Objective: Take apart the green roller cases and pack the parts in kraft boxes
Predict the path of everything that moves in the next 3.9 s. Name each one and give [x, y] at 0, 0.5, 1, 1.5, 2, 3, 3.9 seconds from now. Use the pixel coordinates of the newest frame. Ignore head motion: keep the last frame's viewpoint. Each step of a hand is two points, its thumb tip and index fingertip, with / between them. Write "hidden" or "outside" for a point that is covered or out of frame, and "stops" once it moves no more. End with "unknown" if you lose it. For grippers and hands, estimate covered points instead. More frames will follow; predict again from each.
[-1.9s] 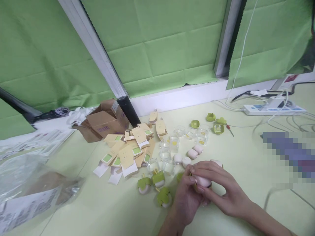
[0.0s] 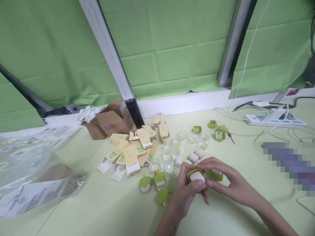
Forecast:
green case cap: [195, 174] [229, 154] [210, 160] stops
pale pink roller: [197, 179] [233, 151] hidden hidden hidden hidden hidden
green case cap: [220, 136] [220, 136] [218, 134] [189, 171] [186, 181] [186, 185] [186, 194]
pale pink roller: [193, 158] [193, 158] [193, 158] [196, 155] [199, 151] [193, 184] [194, 191]
left hand: [203, 182]/[197, 172] [212, 183]/[207, 172] [205, 180]/[201, 174] [185, 166]/[190, 161] [181, 182]/[179, 166] [180, 170]/[194, 170] [189, 178]/[194, 183]
right hand: [207, 182]/[198, 169] [232, 158]/[229, 152] [215, 135]/[215, 130] [201, 169]/[188, 155] [197, 157]/[192, 145] [190, 193]/[183, 171] [192, 199]/[179, 187]

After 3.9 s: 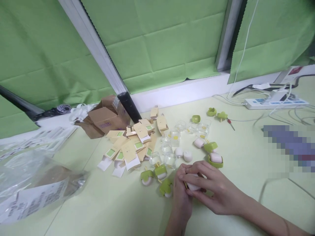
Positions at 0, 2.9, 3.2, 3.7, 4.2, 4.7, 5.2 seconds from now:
green case cap: [187, 186] [228, 159] stops
pale pink roller: [194, 183] [235, 160] stops
green case cap: [222, 116] [214, 137] [187, 207] [183, 210] [199, 217] [204, 217] [205, 222]
pale pink roller: [187, 156] [187, 156] [187, 156] [199, 163] [205, 208] [212, 209] [219, 218]
left hand: [188, 169]/[194, 174] [196, 185]/[197, 172] [180, 185]/[193, 172] [175, 182]/[188, 176] [190, 185]/[206, 196] [196, 189]/[208, 198] unknown
right hand: [192, 190]/[179, 180] [214, 142]/[215, 136] [197, 185]/[194, 177] [197, 172]/[191, 157] [205, 217]/[191, 191] [210, 213]/[193, 199] [213, 217]/[192, 205]

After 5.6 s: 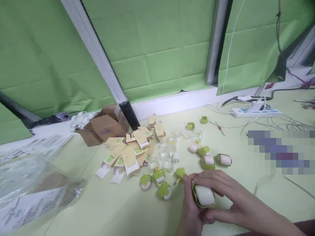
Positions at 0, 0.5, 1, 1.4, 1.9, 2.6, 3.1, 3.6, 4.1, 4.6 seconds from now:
green case cap: [196, 195] [224, 146] [209, 146] stops
pale pink roller: [204, 195] [209, 167] [212, 149] stops
green case cap: [204, 120] [204, 120] [206, 120] [190, 153] [181, 159] [189, 190] [192, 200] [191, 200] [195, 204] [195, 206]
pale pink roller: [193, 148] [193, 148] [193, 148] [192, 149] [192, 149] [197, 189] [200, 200] [199, 203] [200, 209] [201, 210]
left hand: [184, 175]/[201, 176] [181, 158]/[180, 155] [186, 154]/[186, 152] [184, 151]/[189, 153] [176, 154]/[181, 155] [184, 175]/[193, 176] [190, 186]/[195, 185] unknown
right hand: [212, 213]/[197, 181] [217, 140]/[217, 136] [201, 121]/[200, 119] [194, 151]/[194, 149] [190, 151]/[191, 150] [196, 196]/[185, 179] [200, 206]/[185, 188] [202, 223]/[190, 186] [217, 214]/[207, 206] [216, 216]/[206, 215]

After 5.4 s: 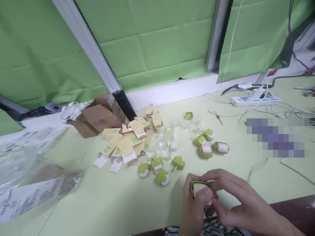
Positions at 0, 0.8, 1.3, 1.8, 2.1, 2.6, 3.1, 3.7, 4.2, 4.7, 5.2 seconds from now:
green case cap: [195, 189] [221, 120] [219, 135] stops
pale pink roller: [201, 192] [226, 119] [219, 139] stops
green case cap: [188, 115] [188, 115] [188, 115] [177, 136] [173, 179] [180, 185] [195, 185] [198, 190] [200, 196] [196, 194] [197, 195]
pale pink roller: [173, 146] [173, 146] [173, 146] [173, 146] [177, 145] [185, 143] [203, 181] [208, 191] [210, 192] [207, 192] [206, 197]
left hand: [210, 189]/[206, 188] [191, 166]/[188, 168] unknown
right hand: [219, 198]/[213, 199] [215, 124]/[216, 118] [187, 114]/[186, 111] [182, 143]/[172, 131] [178, 150]/[170, 149] [185, 152]/[178, 142] [207, 189]/[192, 172] [207, 191]/[196, 180] [212, 194]/[195, 182] [208, 199]/[193, 184] [208, 202]/[192, 183]

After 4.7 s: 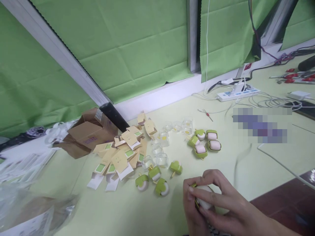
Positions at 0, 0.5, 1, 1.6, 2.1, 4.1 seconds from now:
green case cap: [196, 200] [197, 201] [195, 188] [205, 172] [213, 127] hidden
pale pink roller: [205, 197] [205, 202] [201, 194] [211, 175] [209, 127] hidden
green roller case with roller: [142, 183] [142, 183] [142, 183] [142, 183] [149, 182] hidden
left hand: [192, 186]/[198, 188] [189, 185]/[198, 185] [204, 194]/[202, 180] [195, 181]/[192, 166] [166, 197]/[157, 178] unknown
right hand: [206, 204]/[188, 192] [207, 207]/[187, 191] [221, 201]/[206, 181] [216, 177]/[207, 159] [211, 130]/[210, 125] [203, 138]/[197, 133]

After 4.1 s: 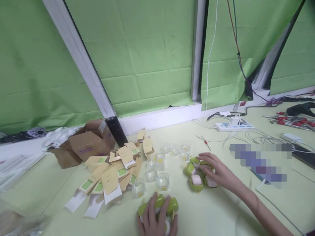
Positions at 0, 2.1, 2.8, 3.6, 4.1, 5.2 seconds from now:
green case cap: [190, 170] [190, 170] [190, 170] [191, 153] [190, 148] [190, 148]
green case cap: [206, 180] [206, 180] [206, 180] [207, 170] [206, 163] [206, 163]
pale pink roller: [212, 181] [212, 181] [212, 181] [212, 170] [211, 163] [211, 163]
green case cap: [195, 161] [195, 161] [195, 161] [200, 156] [200, 149] [200, 149]
pale pink roller: [198, 168] [198, 168] [198, 168] [202, 159] hidden [203, 152]
green case cap: [207, 168] [207, 168] [207, 168] [212, 158] [210, 153] [210, 153]
pale pink roller: [208, 170] [208, 170] [208, 170] [210, 162] hidden [210, 155]
green case cap: hidden [213, 162] [213, 162] [215, 152] hidden [219, 150]
green roller case with roller: [197, 182] [197, 182] [197, 182] [200, 165] [199, 158] [199, 158]
green roller case with roller: hidden [144, 212] hidden hidden hidden [181, 160]
green roller case with roller: hidden [157, 206] [171, 177] [181, 156] [179, 152] [179, 152]
green roller case with roller: hidden [162, 228] [178, 194] [190, 171] [191, 166] [191, 166]
green roller case with roller: hidden [171, 207] [181, 180] [188, 161] [190, 154] [190, 154]
kraft box with green label: [111, 185] [111, 185] [111, 185] [111, 185] [111, 185] [168, 165]
right hand: [202, 168]/[196, 162] [194, 173]/[189, 166] [211, 211]/[226, 180] [204, 172]/[211, 150] [205, 165]/[214, 145] [181, 178]/[175, 162]

